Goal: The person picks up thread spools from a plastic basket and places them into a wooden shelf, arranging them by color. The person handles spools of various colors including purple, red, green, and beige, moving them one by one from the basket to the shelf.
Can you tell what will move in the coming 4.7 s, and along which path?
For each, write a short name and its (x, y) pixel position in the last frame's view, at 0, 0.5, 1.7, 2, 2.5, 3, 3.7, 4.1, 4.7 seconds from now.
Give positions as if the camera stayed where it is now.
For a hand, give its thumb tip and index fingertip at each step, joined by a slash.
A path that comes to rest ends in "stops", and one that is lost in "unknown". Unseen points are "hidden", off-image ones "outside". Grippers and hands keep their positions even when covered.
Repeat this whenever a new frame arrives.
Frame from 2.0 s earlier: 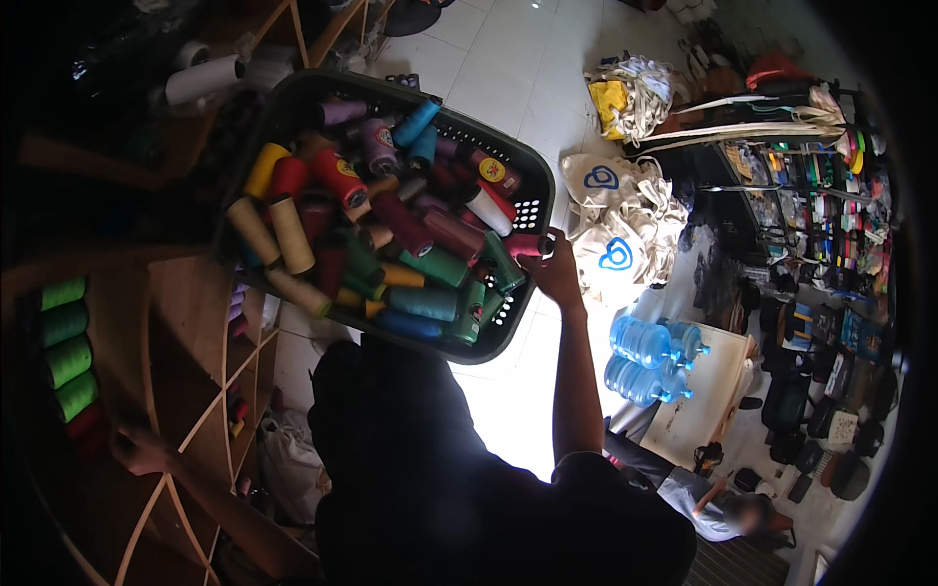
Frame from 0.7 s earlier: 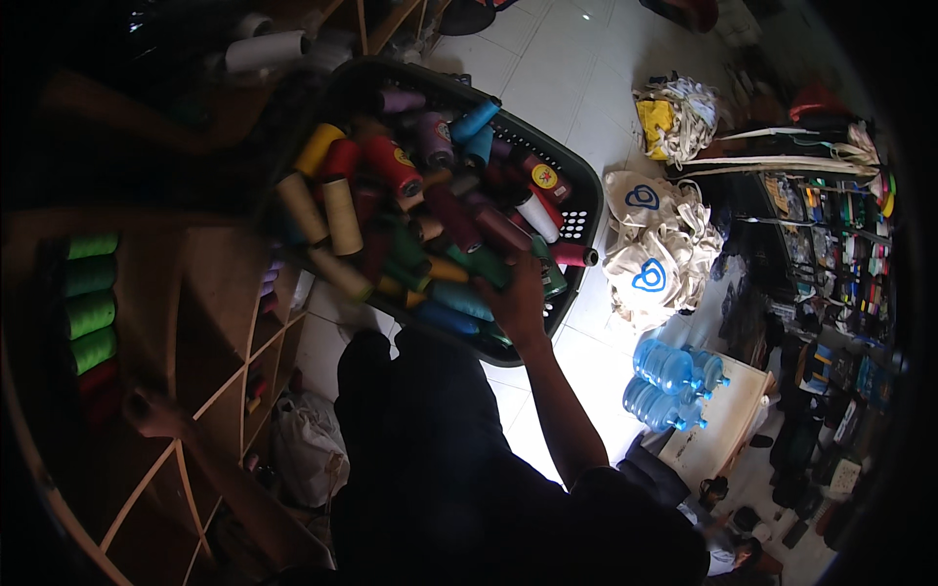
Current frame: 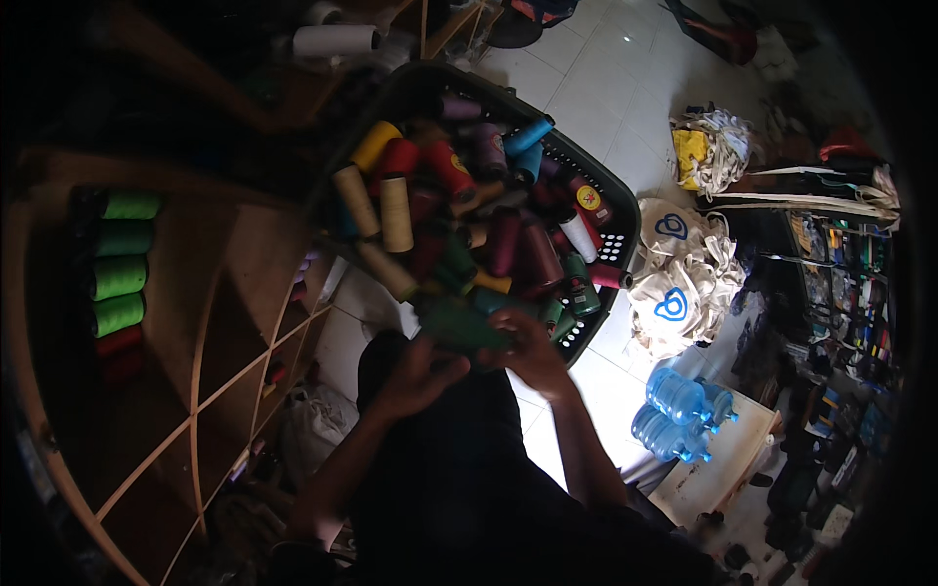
green thread spool with black core: (462, 325) (353, 326) (356, 341) (315, 345) (270, 381) (228, 405) (224, 397) (231, 395) (164, 363)
green thread spool with black core: (451, 252) (457, 251) (308, 296) (263, 316) (220, 391) (190, 429) (186, 415) (177, 360) (161, 245)
green thread spool with yellow core: (448, 278) hidden (454, 274) (500, 239) (322, 261) (146, 203) (144, 231) (134, 244) (134, 244)
left hand: (461, 355)/(454, 325) (367, 333)/(349, 309) (371, 364)/(344, 322) (340, 361)/(295, 321) (297, 377)/(261, 373) (253, 394)/(223, 396) (255, 386)/(220, 385) (274, 410)/(237, 366) (191, 336)/(178, 340)
right hand: (486, 357)/(494, 322) (449, 276)/(468, 248) (457, 286)/(467, 258) (521, 240)/(518, 227) (332, 293)/(333, 219) (167, 224)/(153, 181) (166, 247)/(156, 212) (236, 366)/(183, 330) (181, 265)/(169, 223)

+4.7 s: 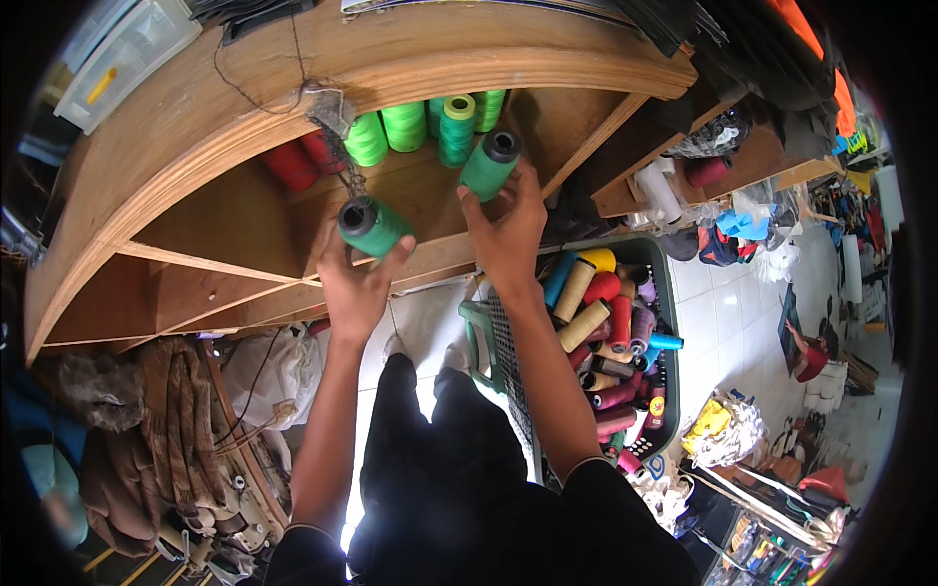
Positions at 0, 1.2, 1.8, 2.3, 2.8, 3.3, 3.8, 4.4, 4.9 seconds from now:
green thread spool with black core: (374, 227) (424, 138) stops
green thread spool with black core: (490, 164) (501, 123) stops
small blue thread spool: (648, 353) (648, 353) (648, 353) (648, 353) (648, 353) (644, 345) (644, 376) stops
left hand: (413, 239)/(388, 224) (453, 167)/(397, 147) (412, 344)/(403, 347) (502, 370)/(495, 367) (514, 381)/(505, 377) (497, 371)/(485, 370) (506, 374)/(495, 371) (509, 376)/(500, 374) (520, 395)/(515, 388)
right hand: (470, 190)/(501, 158) (485, 158)/(521, 134) (578, 402)/(586, 394) (598, 411)/(629, 421) (627, 390)/(642, 395) (632, 337)/(643, 359) (628, 379)/(646, 382) (555, 368)/(578, 348) (589, 385)/(611, 379)

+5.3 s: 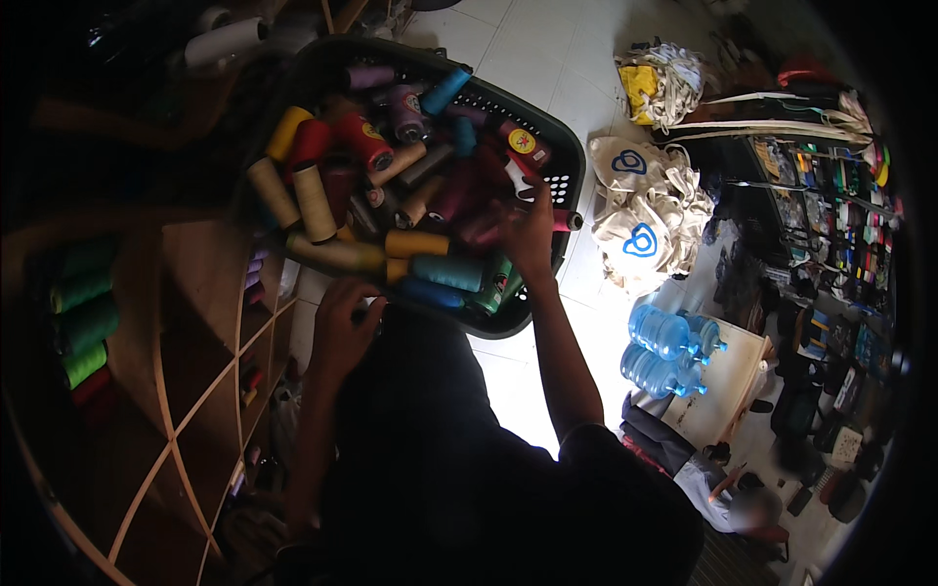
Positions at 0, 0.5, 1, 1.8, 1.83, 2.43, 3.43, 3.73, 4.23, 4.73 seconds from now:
plastic-wrapped green spool: (495, 283) (498, 271) (440, 291) (235, 312) (218, 325) (114, 424) stops
plastic-wrapped green spool: (528, 238) (528, 238) (528, 238) (533, 236) (524, 232) (296, 256) (166, 360) (115, 397) (99, 398) (101, 391)
left hand: (380, 303)/(373, 296) (385, 307)/(380, 302) (440, 311)/(426, 274) (263, 320)/(230, 306) (251, 325)/(214, 315) (120, 402)/(114, 430) (141, 398)/(137, 416) (140, 393)/(141, 403) stops
right hand: (497, 203)/(526, 180) (479, 287)/(511, 271) (447, 337)/(465, 292) (548, 253)/(538, 238) (547, 250)/(532, 228) (319, 300)/(305, 238) (202, 380)/(171, 343) (143, 396)/(112, 364) (121, 393)/(97, 367) (128, 386)/(102, 360)

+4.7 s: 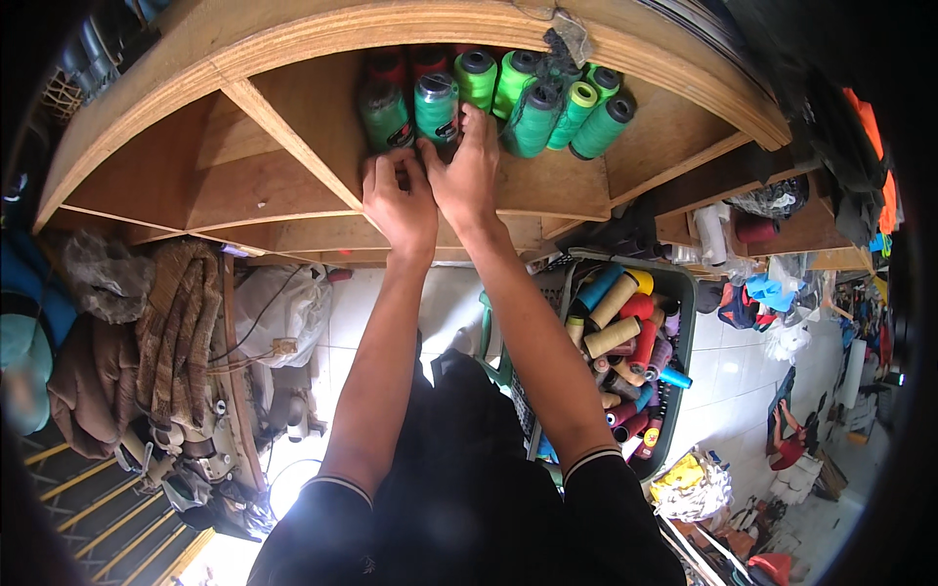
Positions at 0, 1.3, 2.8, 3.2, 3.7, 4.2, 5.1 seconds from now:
plastic-wrapped green spool: hidden (544, 469) (528, 212) (480, 131) (487, 116) stops
left hand: (407, 158)/(408, 157) (567, 432)/(587, 419) (505, 315)/(510, 298) (430, 283)/(428, 281) (428, 203)/(424, 188) (450, 153)/(445, 150) (571, 397)/(577, 384)
right hand: (425, 141)/(462, 109) (530, 481)/(563, 464) (486, 228)/(547, 178) (458, 148)/(504, 126) (462, 142)/(506, 130) (549, 376)/(558, 378) (549, 471)/(576, 463)

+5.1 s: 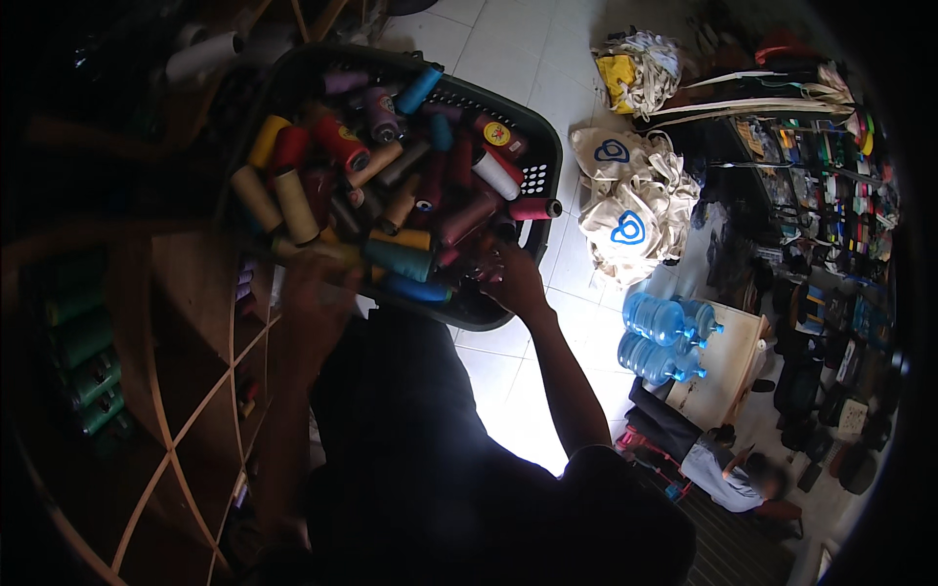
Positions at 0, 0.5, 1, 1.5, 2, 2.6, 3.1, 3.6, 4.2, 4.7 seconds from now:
plastic-wrapped maroon spool: (466, 218) (460, 203) (200, 289) (132, 439) (126, 446) (139, 442) (139, 442) (136, 441) (415, 253) (489, 251)
wrapped maroon spool with yellow label: (487, 261) (553, 262) (462, 190) (334, 216) (325, 219) (244, 267) (134, 381) (161, 365) (492, 244) hidden
left hand: (354, 277)/(338, 267) (477, 232)/(488, 205) (242, 293)/(192, 295) (143, 410)/(144, 444) (141, 416)/(139, 454) (153, 409)/(158, 445) (160, 412)/(167, 445) (143, 406)/(156, 444) (416, 282)/(388, 245) (490, 276)/(485, 246)
right hand: (483, 280)/(488, 243) (554, 278)/(539, 251) (455, 242)/(465, 167) (335, 272)/(334, 197) (327, 272)/(321, 207) (259, 321)/(229, 252) (158, 405)/(125, 373) (174, 396)/(147, 354) (476, 267)/(497, 252) (536, 261)/(535, 245)

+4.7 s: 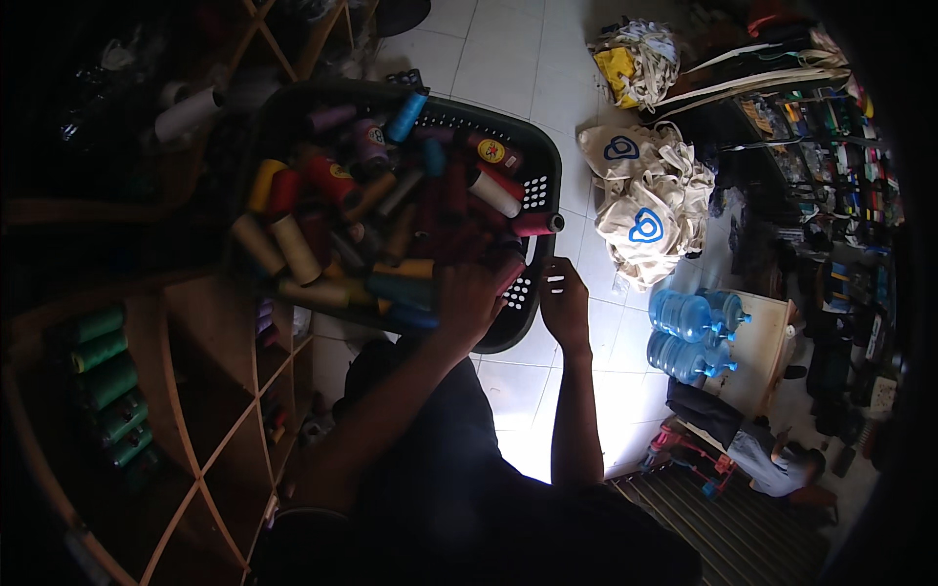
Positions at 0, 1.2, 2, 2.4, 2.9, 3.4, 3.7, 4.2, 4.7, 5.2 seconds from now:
plastic-wrapped maroon spool: (495, 272) (476, 281) (476, 281) (476, 281) (476, 281) (476, 281) (476, 281) (476, 281) hidden hidden
dark red thread spool: hidden (364, 249) (257, 276) (253, 275) (213, 292) (260, 360) (212, 343) (257, 304) (177, 359) (162, 458)
dark red thread spool: hidden hidden hidden (465, 240) (465, 240) (465, 240) (465, 240) (465, 240) (477, 200) (247, 301)
left hand: (500, 296)/(492, 268) (388, 273)/(366, 244) (278, 311)/(247, 289) (271, 320)/(254, 287) (217, 336)/(206, 296) (258, 396)/(226, 363) (201, 399)/(196, 346) (251, 343)/(245, 310) (194, 385)/(180, 370) (173, 442)/(168, 466)
right hand: (544, 279)/(542, 262) (458, 232)/(477, 201) (505, 261)/(512, 241) (351, 316)/(347, 267) (259, 345)/(259, 327) (209, 333)/(228, 326) (256, 361)/(272, 357) (407, 315)/(414, 304) (483, 221)/(501, 213) (259, 310)/(243, 260)

